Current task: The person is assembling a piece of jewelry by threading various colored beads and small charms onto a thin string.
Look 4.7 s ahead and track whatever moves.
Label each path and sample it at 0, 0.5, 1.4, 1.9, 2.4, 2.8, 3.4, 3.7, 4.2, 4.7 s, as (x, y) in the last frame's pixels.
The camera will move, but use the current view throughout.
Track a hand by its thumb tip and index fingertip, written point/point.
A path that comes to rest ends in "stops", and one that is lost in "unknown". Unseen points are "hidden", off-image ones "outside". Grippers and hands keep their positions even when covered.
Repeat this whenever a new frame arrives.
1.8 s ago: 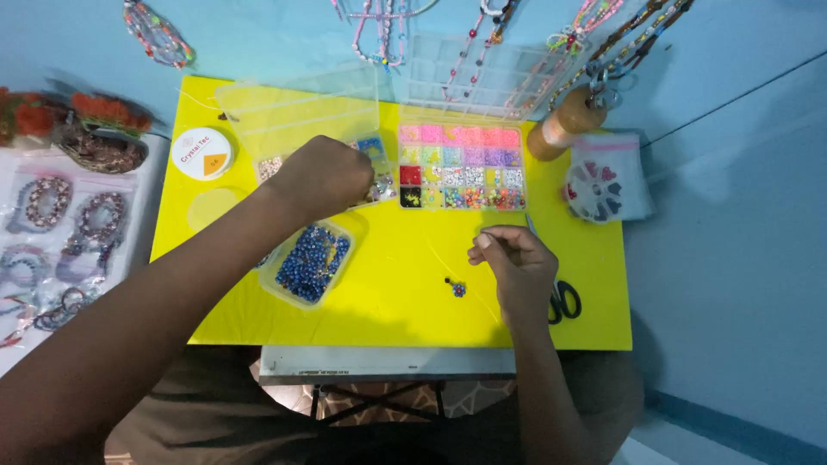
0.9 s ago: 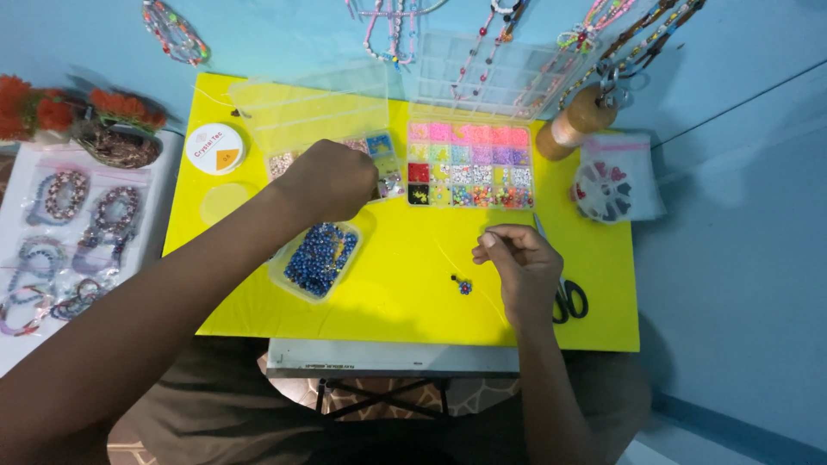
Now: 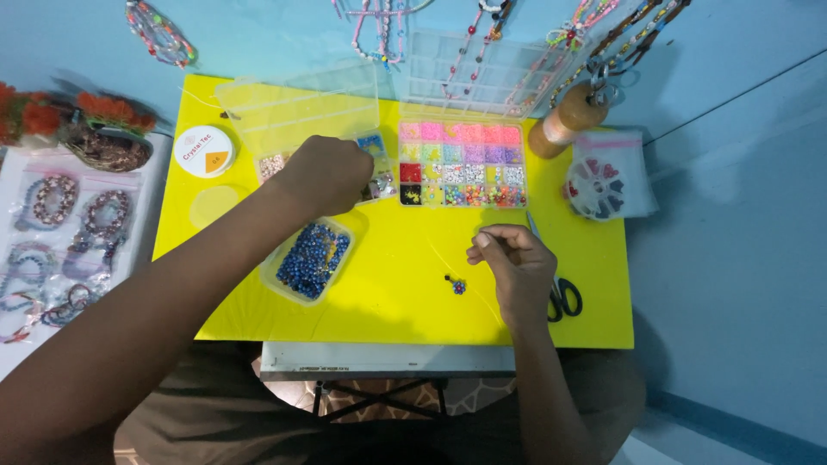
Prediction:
left hand: (349, 185)/(346, 187) (355, 189)/(345, 193) (446, 224)/(445, 238) (446, 227)/(447, 235) (447, 228)/(450, 236) (444, 228)/(450, 238) (451, 236)/(458, 235) (444, 241)/(449, 238) (420, 189)/(422, 186) (444, 190)/(452, 183)
right hand: (482, 238)/(480, 236) (480, 238)/(479, 236) (465, 242)/(470, 238) (465, 239)/(470, 238) (464, 239)/(471, 236) (465, 239)/(469, 236) (466, 241)/(468, 231) (459, 243)/(458, 232) (455, 260)/(453, 253) (451, 260)/(451, 248)

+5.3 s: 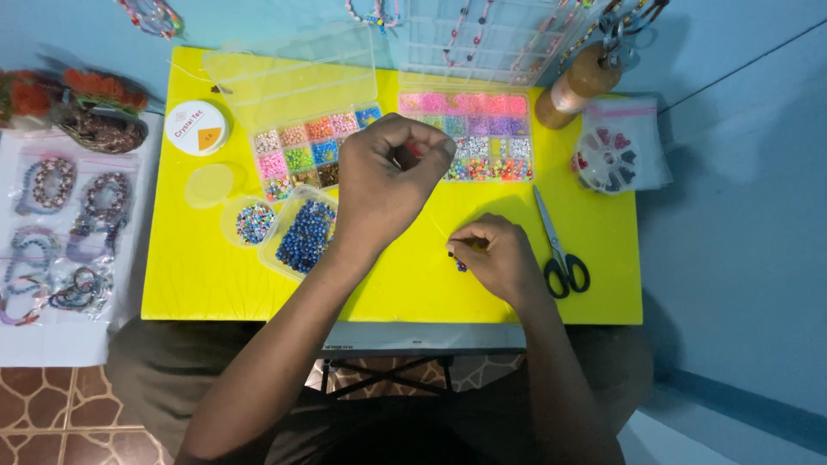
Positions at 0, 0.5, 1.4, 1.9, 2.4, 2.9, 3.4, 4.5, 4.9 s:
left hand: (438, 155)/(447, 145) (450, 214)/(457, 206) (323, 163)/(326, 165) (325, 162)/(321, 164) (322, 163)/(316, 166) (324, 163)/(319, 164) (323, 158)/(312, 162) (351, 162)/(347, 155) (430, 204)/(441, 203)
right hand: (452, 247)/(453, 243) (460, 224)/(466, 197) (481, 206)/(483, 196) (482, 205)/(482, 198) (484, 209)/(485, 203) (484, 207)/(483, 199) (482, 211)/(483, 202) (481, 209)/(481, 199) (470, 220)/(473, 212)

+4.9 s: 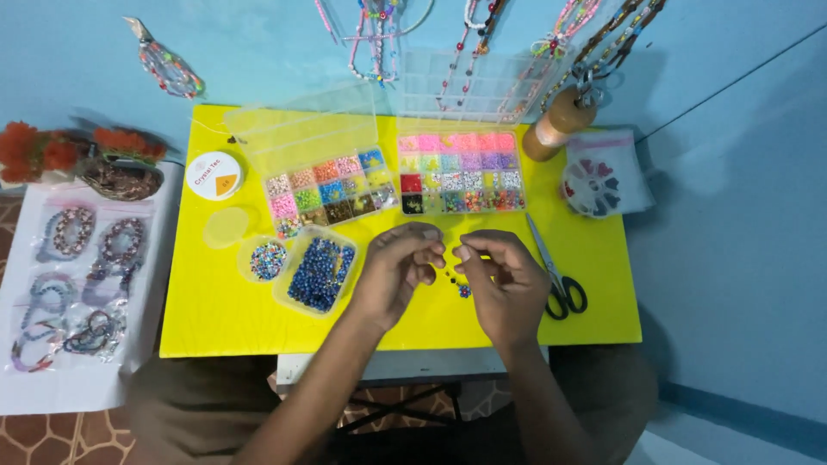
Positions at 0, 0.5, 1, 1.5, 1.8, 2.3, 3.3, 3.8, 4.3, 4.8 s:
thin clear string with dark beads and blue flower charm: (459, 285) (453, 269) (451, 272) (456, 285) (456, 286) (453, 287) (437, 264) (450, 283) (446, 283) (441, 284)
left hand: (426, 237)/(437, 236) (432, 241)/(438, 246) (435, 243)/(443, 246) (443, 248)/(448, 245) (444, 247)/(448, 245) (425, 225)/(428, 224) (411, 192)/(414, 190) (405, 198)/(408, 191) (427, 247)/(432, 241) (309, 274)/(317, 263)
right hand: (464, 250)/(467, 242) (457, 256)/(456, 249) (454, 255)/(454, 248) (458, 253)/(456, 243) (457, 251)/(452, 241) (453, 246)/(452, 237) (445, 264)/(441, 261) (454, 263)/(452, 251) (450, 250)/(445, 241) (447, 254)/(446, 243)

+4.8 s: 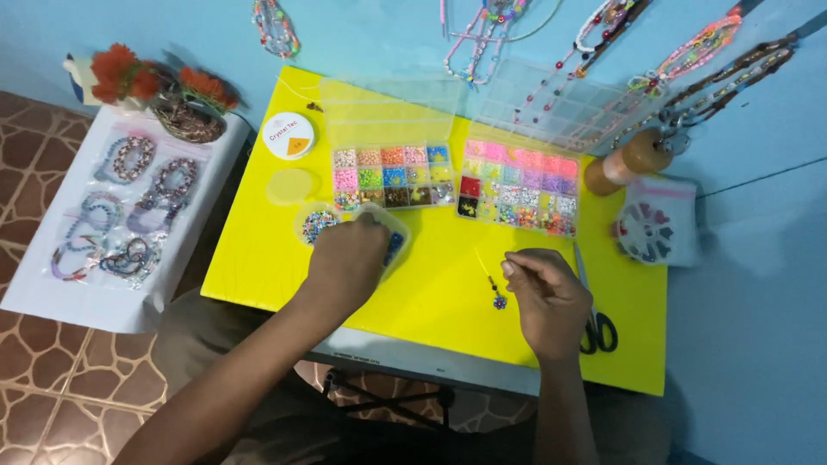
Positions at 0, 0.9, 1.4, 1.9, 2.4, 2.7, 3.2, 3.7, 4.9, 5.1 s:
thin clear string with dark beads and blue flower charm: (496, 293) (505, 292) (505, 293) (511, 293) (514, 293) (516, 293) (515, 294) (513, 293) stops
left hand: (363, 253)/(371, 245) (373, 253)/(381, 248) (410, 231)/(417, 230) (501, 265)/(509, 261) (506, 268)/(515, 259) (508, 270)/(517, 261) (507, 272)/(517, 261) (510, 275)/(520, 263) (479, 211)/(489, 211) (466, 192)/(475, 194)
right hand: (508, 265)/(510, 255) (509, 265)/(509, 257) (519, 266)/(523, 251) (523, 274)/(528, 263) (519, 280)/(521, 276) (522, 280)/(519, 278) (522, 280)/(522, 277) (522, 282)/(520, 277) (515, 263)/(518, 257) (508, 272)/(510, 266)

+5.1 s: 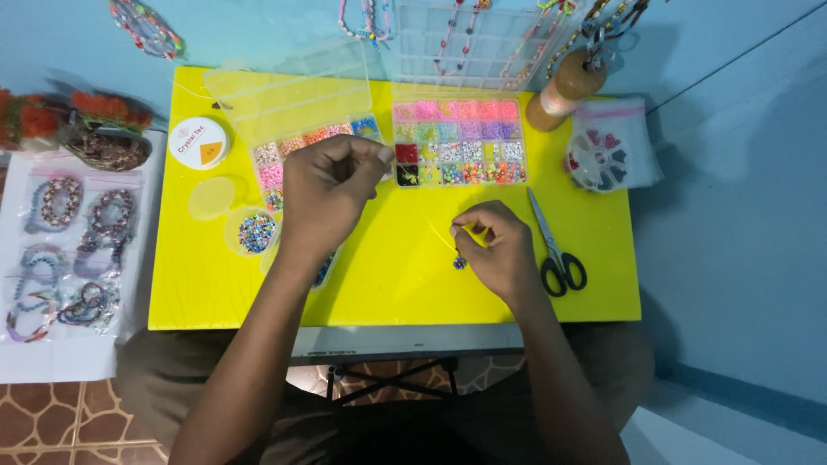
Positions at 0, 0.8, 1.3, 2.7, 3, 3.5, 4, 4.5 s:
thin clear string with dark beads and blue flower charm: (456, 256) (459, 248) (453, 243) (443, 260) (445, 260) (437, 259) stops
left hand: (380, 161)/(390, 161) (387, 156)/(398, 159) (392, 151)/(403, 151) (439, 209)/(454, 211) (438, 222)/(447, 226) (352, 169)/(362, 167) (323, 178)/(325, 176) (317, 173)/(317, 169)
right hand: (458, 233)/(458, 226) (465, 268)/(467, 262) (434, 304)/(453, 257) (475, 255)/(486, 222) (455, 235)/(458, 214) (463, 223)/(463, 214) (472, 226)/(471, 217) (471, 229)/(470, 220)

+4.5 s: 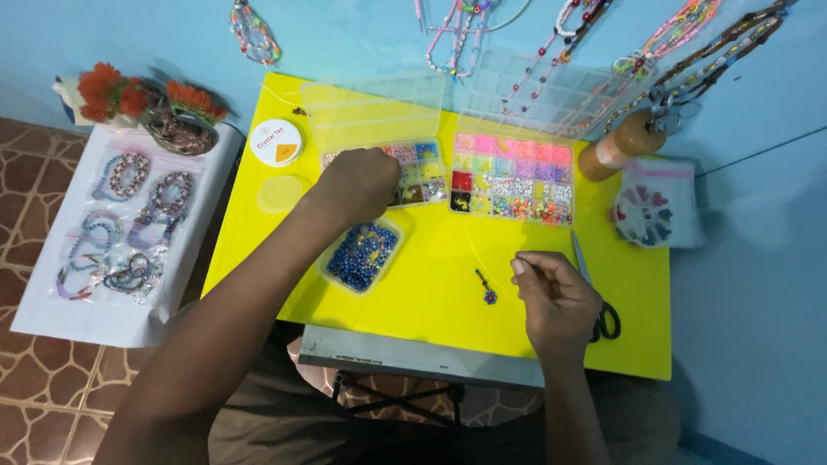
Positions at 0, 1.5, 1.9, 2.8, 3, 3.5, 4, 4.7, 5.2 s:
thin clear string with dark beads and blue flower charm: (486, 285) (498, 295) (498, 298) (493, 289) (491, 288) (490, 288) (495, 290) (491, 287) (483, 287)
left hand: (378, 190)/(378, 186) (489, 249)/(495, 251) (490, 248)/(499, 249) (490, 232)/(492, 228) (481, 208)/(481, 200) (508, 202)/(511, 190) (524, 213)/(530, 202) (502, 251)/(506, 242) (373, 193)/(380, 197)
right hand: (521, 265)/(521, 257) (508, 263)/(514, 256) (508, 262)/(513, 255) (507, 253)/(511, 244) (497, 256)/(498, 250) (500, 275)/(495, 261) (495, 272)/(496, 265) (513, 262)/(516, 250) (542, 256)/(545, 245)

